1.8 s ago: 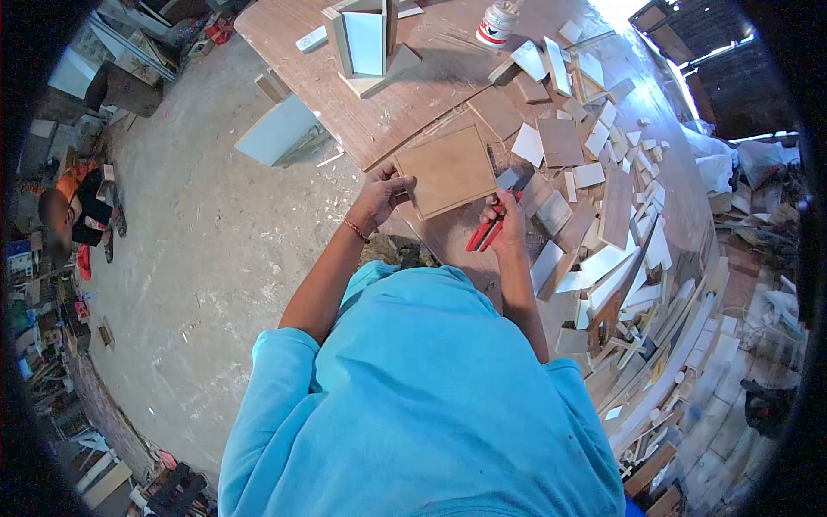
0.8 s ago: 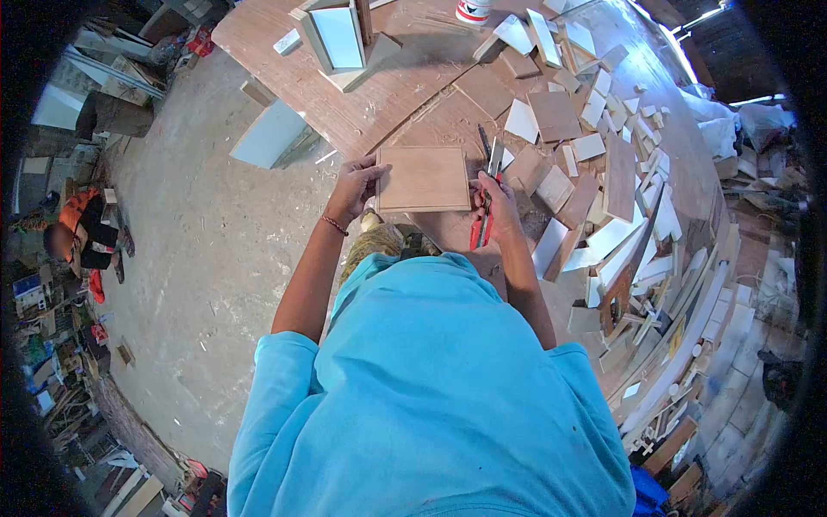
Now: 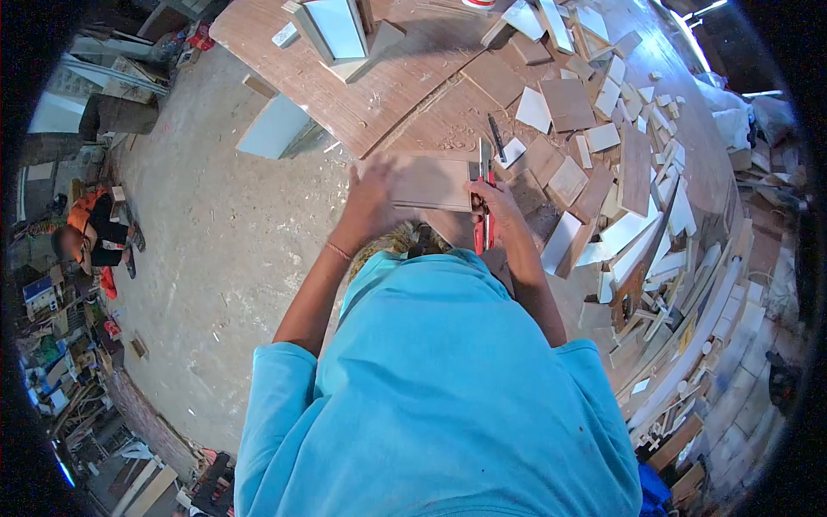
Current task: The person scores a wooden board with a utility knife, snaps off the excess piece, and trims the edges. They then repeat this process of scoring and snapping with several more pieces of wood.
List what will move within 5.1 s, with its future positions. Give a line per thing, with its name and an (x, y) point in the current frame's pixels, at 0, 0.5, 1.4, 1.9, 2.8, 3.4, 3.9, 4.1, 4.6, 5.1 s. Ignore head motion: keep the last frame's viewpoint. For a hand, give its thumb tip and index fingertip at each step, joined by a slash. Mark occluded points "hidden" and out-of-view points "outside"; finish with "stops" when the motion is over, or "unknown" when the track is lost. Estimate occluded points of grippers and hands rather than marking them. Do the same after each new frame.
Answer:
rectangular plywood board: (428, 182) (427, 172) (428, 157) stops
red utility knife: (483, 207) (485, 190) (485, 193) (480, 192) (485, 196) (478, 189) (476, 185) (473, 185) (475, 184) (474, 192)
left hand: (411, 210)/(399, 167) (422, 192)/(425, 180) (429, 167)/(433, 155) stops
right hand: (470, 180)/(478, 192) (478, 185)/(484, 192) (478, 192)/(487, 197) (476, 194)/(483, 191) (479, 197)/(486, 198) (478, 189)/(485, 191) (476, 189)/(481, 186) (473, 190)/(479, 193) (473, 186)/(478, 188) (470, 193)/(478, 197)

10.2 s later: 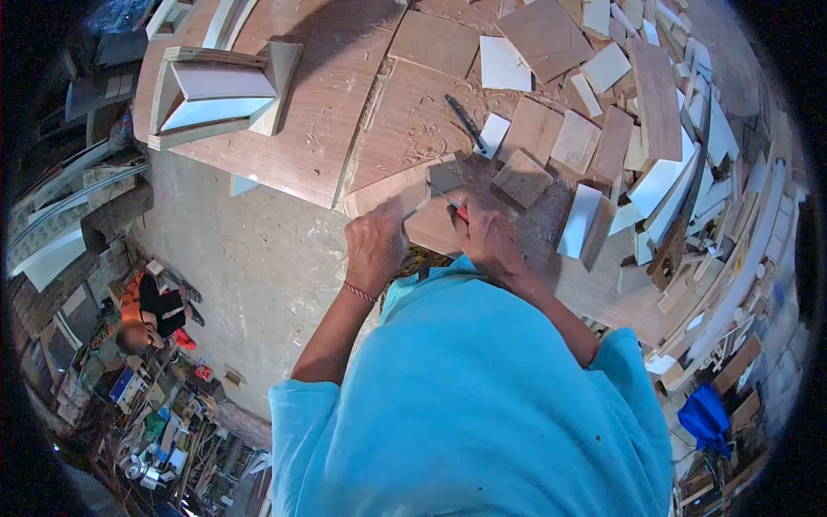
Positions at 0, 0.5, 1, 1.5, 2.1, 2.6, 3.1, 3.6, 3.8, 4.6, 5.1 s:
rectangular plywood board: (390, 206) (391, 205) (392, 203) (391, 204) (392, 203) (392, 203) (392, 202) (392, 203) (399, 219) (399, 234) (405, 232)
red utility knife: (461, 212) (452, 197) (452, 196) (460, 209) (454, 200) (450, 194) (451, 192) (453, 194) (460, 198) (463, 183) (480, 232)
left hand: (397, 217)/(397, 207) (396, 219)/(400, 200) (397, 216)/(400, 200) (397, 217)/(402, 198) (394, 220)/(399, 200) (397, 219)/(401, 201) (396, 218)/(398, 208) (399, 219)/(397, 213) (405, 234)/(403, 209) (412, 242)/(406, 221) (424, 244)/(413, 219)
right hand: (454, 217)/(465, 215) (450, 205)/(461, 199) (453, 205)/(458, 200) (454, 214)/(466, 213) (453, 204)/(461, 203) (448, 199)/(458, 199) (449, 197)/(459, 198) (452, 200)/(462, 201) (449, 201)/(454, 206) (459, 183)/(479, 186) (458, 224)/(466, 220)

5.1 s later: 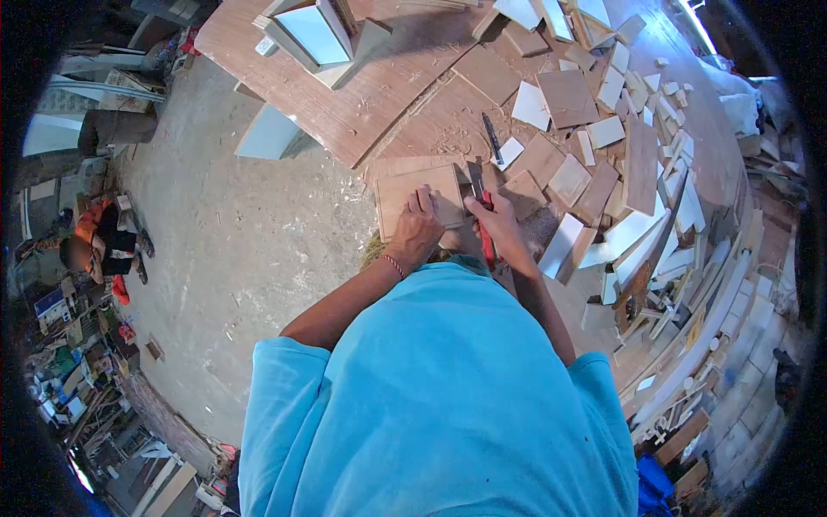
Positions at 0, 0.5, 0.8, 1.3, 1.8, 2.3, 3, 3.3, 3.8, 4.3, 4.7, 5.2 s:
rectangular plywood board: (419, 200) (409, 198) (406, 190) (409, 182) (410, 180) (411, 181) (413, 184) (410, 188) (412, 176) (418, 169) stops
red utility knife: (485, 217) (470, 217) (474, 198) (473, 196) (464, 189) (461, 183) (459, 187) (464, 190) (465, 193) (461, 191) stops
left hand: (431, 217)/(430, 191) (440, 217)/(437, 192) (434, 205)/(432, 187) (434, 191)/(433, 185) (430, 191)/(432, 183) (432, 191)/(434, 178) (433, 198)/(436, 184) (430, 205)/(435, 181) (428, 181)/(440, 167) stops
right hand: (470, 203)/(474, 206) (461, 202)/(460, 204) (473, 199)/(478, 197) (469, 200)/(475, 201) (460, 188)/(466, 191) (459, 186)/(463, 180) (453, 205)/(456, 197) (466, 199)/(467, 193) (469, 202)/(474, 202) (463, 198)/(467, 197) (464, 192)/(469, 193) (458, 189)/(464, 191)

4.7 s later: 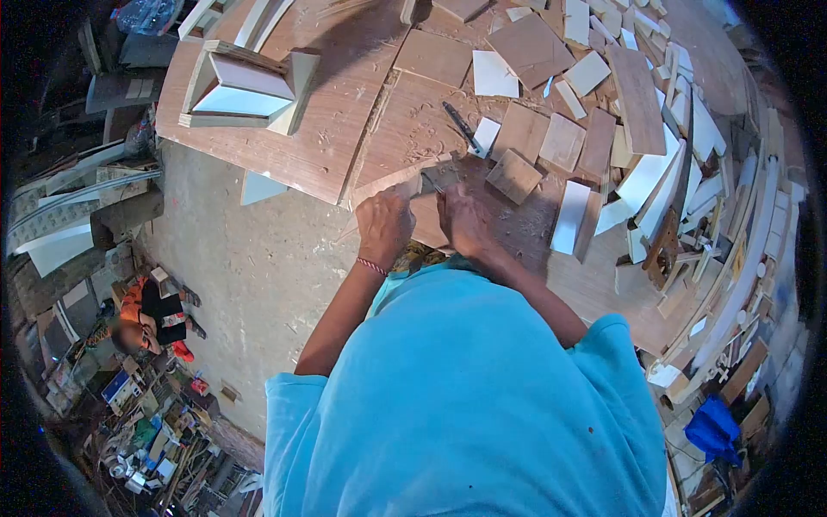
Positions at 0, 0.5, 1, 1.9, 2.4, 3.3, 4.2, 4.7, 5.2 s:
rectangular plywood board: (385, 199) (386, 197) (389, 197) (392, 194) (392, 220) (392, 198) stops
left hand: (400, 202)/(408, 186) (401, 202)/(407, 185) (403, 200)/(410, 186) (404, 207)/(409, 194) (417, 232)/(412, 209) (402, 203)/(412, 191) stops
right hand: (444, 201)/(451, 198) (439, 197)/(447, 197) (445, 203)/(448, 200) (446, 204)/(449, 195) (455, 207)/(463, 205) (450, 216)/(454, 212) (448, 203)/(452, 200) (448, 211)/(454, 204) (441, 197)/(446, 194)

